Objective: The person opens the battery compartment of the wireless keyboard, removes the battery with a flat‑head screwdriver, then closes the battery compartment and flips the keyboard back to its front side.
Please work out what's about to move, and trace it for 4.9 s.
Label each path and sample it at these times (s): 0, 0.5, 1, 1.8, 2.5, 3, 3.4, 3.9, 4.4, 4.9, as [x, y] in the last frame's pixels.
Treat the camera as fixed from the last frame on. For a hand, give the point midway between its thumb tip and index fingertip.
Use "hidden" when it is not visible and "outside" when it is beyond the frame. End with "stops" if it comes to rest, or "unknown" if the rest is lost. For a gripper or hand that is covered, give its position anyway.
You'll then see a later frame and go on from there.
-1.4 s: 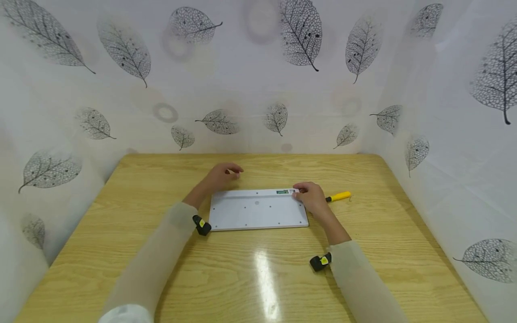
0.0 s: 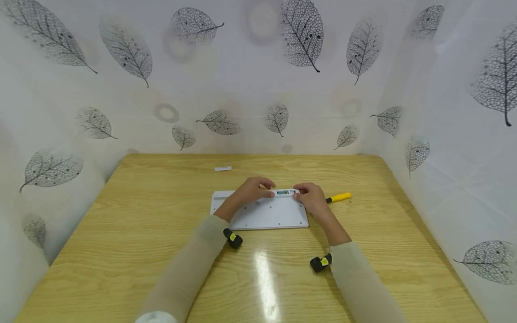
yellow-handled flat-head screwdriver: [335, 197] [335, 197] [335, 197] [335, 197] [334, 198] [334, 198] [334, 198] [334, 196] [333, 189] [326, 183]
right hand: [293, 191] [293, 191] [298, 188] [336, 185] [342, 196] [342, 197] [342, 198] [345, 193] [343, 181] [336, 173]

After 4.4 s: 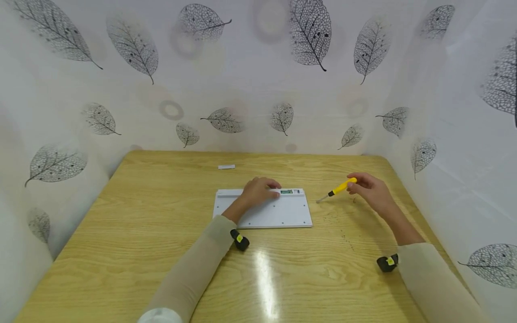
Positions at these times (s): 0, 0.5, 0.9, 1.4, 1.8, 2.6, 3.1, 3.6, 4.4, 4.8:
yellow-handled flat-head screwdriver: [338, 189] [331, 183] [321, 180] [312, 177] [308, 177] [303, 176] [298, 176] [296, 174] [315, 182] [315, 187]
right hand: [348, 181] [341, 173] [331, 169] [321, 167] [316, 166] [307, 164] [298, 165] [293, 163] [325, 173] [328, 180]

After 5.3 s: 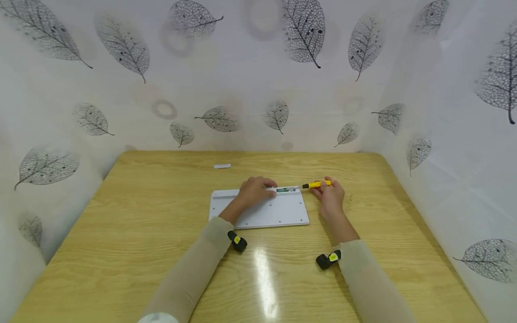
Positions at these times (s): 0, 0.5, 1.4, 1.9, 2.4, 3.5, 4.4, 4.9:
yellow-handled flat-head screwdriver: [311, 186] [306, 184] [307, 182] [311, 177] [321, 178] [352, 193] [348, 198] [347, 199]
right hand: [325, 179] [319, 179] [322, 176] [324, 173] [332, 182] [359, 194] [351, 203] [348, 203]

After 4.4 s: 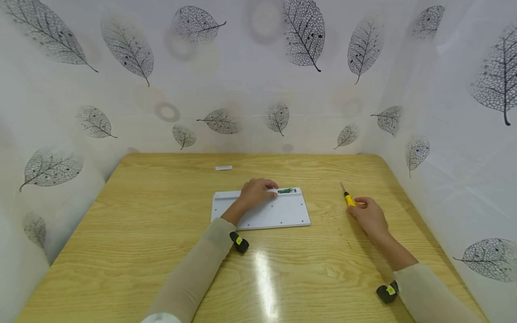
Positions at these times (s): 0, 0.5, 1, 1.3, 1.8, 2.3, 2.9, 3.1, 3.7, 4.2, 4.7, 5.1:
right hand: [351, 204] [349, 204] [350, 198] [344, 190] [312, 189] [296, 189] stops

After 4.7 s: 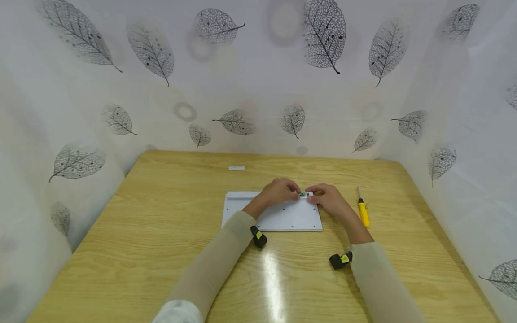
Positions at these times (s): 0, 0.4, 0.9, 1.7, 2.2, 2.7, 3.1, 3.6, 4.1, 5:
small green battery: [301, 194] [301, 193] [301, 193] [294, 184] [286, 179] [270, 174] [263, 174] [262, 178] stops
left hand: [300, 195] [300, 196] [301, 194] [295, 185] [286, 181] [270, 177] [262, 176] [260, 178] [260, 179] [253, 173]

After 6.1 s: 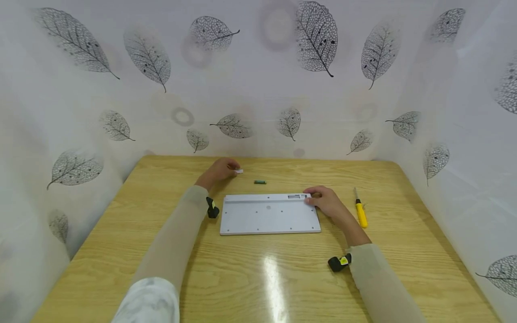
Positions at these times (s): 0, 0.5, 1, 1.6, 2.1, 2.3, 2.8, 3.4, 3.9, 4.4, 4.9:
small white battery cover: [238, 171] [238, 171] [238, 172] [239, 174] [252, 176] [258, 178] [270, 186] [285, 190] [296, 193] [300, 195] [300, 196]
left hand: [237, 171] [237, 172] [237, 172] [238, 173] [250, 175] [256, 177] [268, 185] [283, 189] [295, 191] [299, 194] [299, 195]

